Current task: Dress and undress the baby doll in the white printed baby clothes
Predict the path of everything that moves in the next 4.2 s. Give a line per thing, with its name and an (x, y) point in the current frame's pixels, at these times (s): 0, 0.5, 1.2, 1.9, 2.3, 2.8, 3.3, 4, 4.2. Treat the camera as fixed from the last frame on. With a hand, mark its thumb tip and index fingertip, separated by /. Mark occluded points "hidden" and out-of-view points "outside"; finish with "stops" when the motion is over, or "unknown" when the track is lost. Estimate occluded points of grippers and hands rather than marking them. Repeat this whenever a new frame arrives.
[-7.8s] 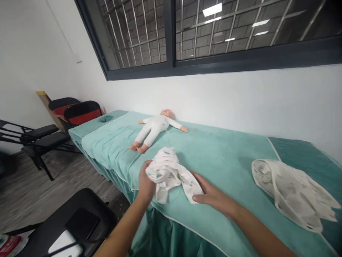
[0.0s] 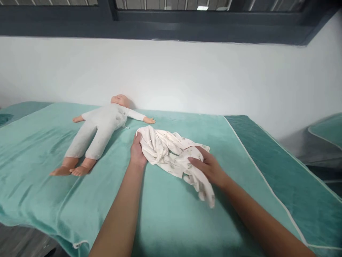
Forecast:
white printed baby wrap shirt: (166, 148) (173, 151) (172, 155) (182, 227) (192, 212) (182, 203) (180, 172) (176, 160) (176, 154)
white printed baby pants: (200, 178) (264, 176) (272, 174) stops
left hand: (143, 132)/(143, 131) (149, 136)/(145, 130) (151, 137)/(150, 134) (170, 99)/(171, 108) (134, 119)/(136, 117) (137, 145)/(128, 140) (167, 156)/(171, 151) (165, 140)/(160, 130) (166, 137)/(161, 128)
right hand: (190, 159)/(186, 153) (255, 160)/(256, 163) (249, 157)/(259, 147) (209, 123)/(193, 119) (258, 116)/(230, 112) (263, 150)/(249, 150) (184, 155)/(183, 145) (186, 142)/(194, 130) (185, 137)/(194, 126)

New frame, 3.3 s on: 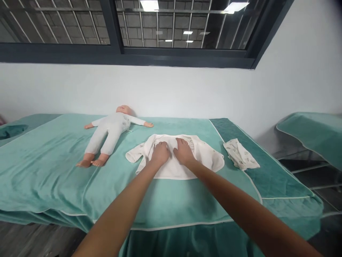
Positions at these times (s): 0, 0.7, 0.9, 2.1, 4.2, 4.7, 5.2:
white printed baby wrap shirt: (174, 157) (172, 151) (171, 148) (172, 143) (177, 141) stops
left hand: (164, 148)/(167, 145) (162, 137)/(158, 131) (163, 136)/(158, 130) (165, 130)/(161, 126) (165, 143)/(165, 140) stops
right hand: (177, 147)/(176, 140) (178, 138)/(184, 129) (178, 135)/(183, 126) (178, 132)/(184, 126) (209, 127)/(212, 131) (214, 126)/(217, 129) (211, 127)/(213, 125)

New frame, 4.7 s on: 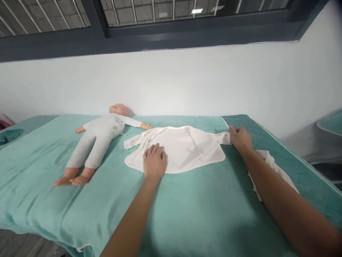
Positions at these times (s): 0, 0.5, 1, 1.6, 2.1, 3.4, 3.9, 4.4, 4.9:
left hand: (163, 153)/(164, 148) (163, 153)/(165, 149) (163, 153)/(165, 149) (163, 153)/(165, 149) (163, 154)/(165, 150) (163, 154)/(165, 150) (163, 154)/(165, 150) (163, 154)/(165, 150) (209, 161)/(204, 162)
right hand: (230, 129)/(234, 133) (226, 131)/(228, 128) (228, 135)/(227, 132) (208, 138)/(207, 134) (200, 146)/(198, 146) (204, 164)/(207, 168) (207, 160)/(209, 160) (205, 159)/(208, 158) (217, 154)/(218, 153)

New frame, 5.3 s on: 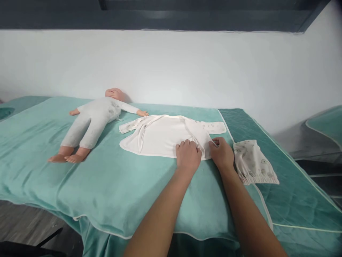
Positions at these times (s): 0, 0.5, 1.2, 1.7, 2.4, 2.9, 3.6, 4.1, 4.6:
white printed baby wrap shirt: (170, 136) (170, 136) (171, 136) (169, 136) (167, 135) (163, 139) (165, 138) (167, 140) (172, 139)
left hand: (198, 148)/(195, 150) (193, 148)/(195, 146) (196, 147)/(195, 151) (193, 147)/(195, 146) (194, 148)/(195, 149) (168, 155)/(173, 150) (136, 146)/(138, 146) (147, 154)/(150, 148) (144, 153)/(148, 152)
right hand: (211, 142)/(212, 141) (215, 142)/(216, 140) (215, 146)/(210, 139) (192, 127)/(189, 120) (186, 118)/(187, 118) (172, 121)/(175, 112) (156, 124)/(151, 120) (158, 124)/(155, 123) (167, 126)/(164, 125)

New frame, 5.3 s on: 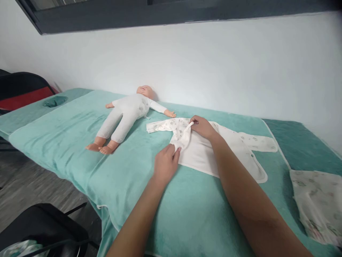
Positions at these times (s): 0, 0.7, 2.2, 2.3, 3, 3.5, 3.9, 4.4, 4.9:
white printed baby wrap shirt: (206, 148) (203, 147) (200, 146) (201, 146) (203, 146) (198, 145) stops
left hand: (178, 149)/(177, 157) (155, 148)/(154, 139) (146, 121)/(147, 116) (145, 123)/(147, 118) (160, 136)/(160, 129) (163, 155)/(166, 148) (162, 159)/(163, 160) stops
right hand: (191, 127)/(191, 125) (184, 123)/(182, 120) (178, 125)/(174, 124) (176, 125)/(172, 123) (176, 128)/(182, 120) (191, 137)/(200, 130) (196, 164)/(202, 150) (197, 184)/(201, 165) (191, 144)/(198, 135)

